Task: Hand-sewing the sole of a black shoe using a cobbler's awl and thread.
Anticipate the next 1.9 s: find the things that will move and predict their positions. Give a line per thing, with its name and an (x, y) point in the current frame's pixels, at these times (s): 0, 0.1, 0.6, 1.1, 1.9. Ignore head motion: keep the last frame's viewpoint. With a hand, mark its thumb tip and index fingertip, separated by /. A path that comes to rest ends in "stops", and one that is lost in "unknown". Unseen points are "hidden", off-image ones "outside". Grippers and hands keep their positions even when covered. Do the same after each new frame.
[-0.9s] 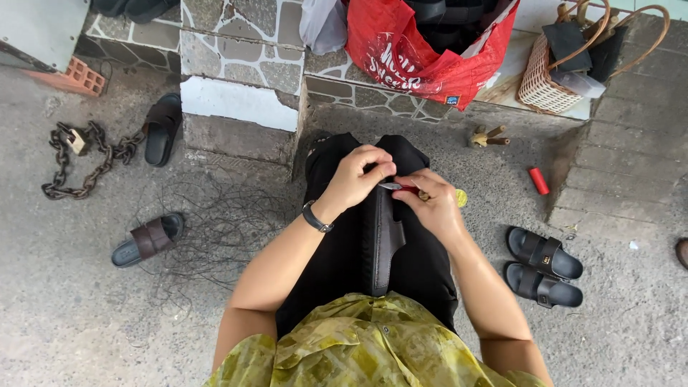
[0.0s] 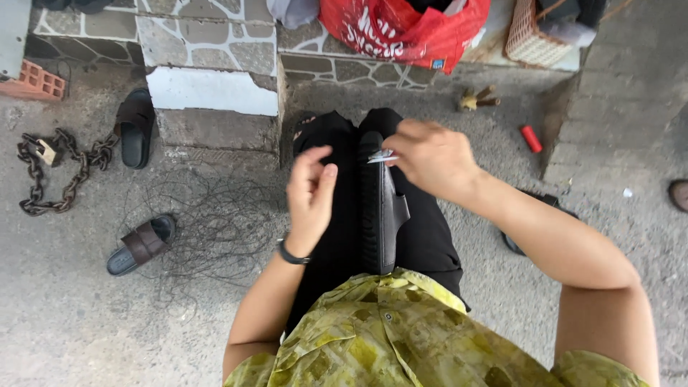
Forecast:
black slide sandal: (380, 206) (380, 206) (352, 186) (376, 172) (601, 182)
red-handled thread snips: (389, 157) (411, 150) (404, 217) (431, 222) (487, 196)
left hand: (333, 170)/(328, 151) (337, 181)/(321, 158) (362, 224)/(346, 198) (352, 225)/(347, 212) (375, 201)/(373, 192)
right hand: (392, 162)/(395, 150) (400, 167)/(403, 144) (389, 225)/(390, 203) (416, 231)/(427, 205) (492, 191)/(486, 193)

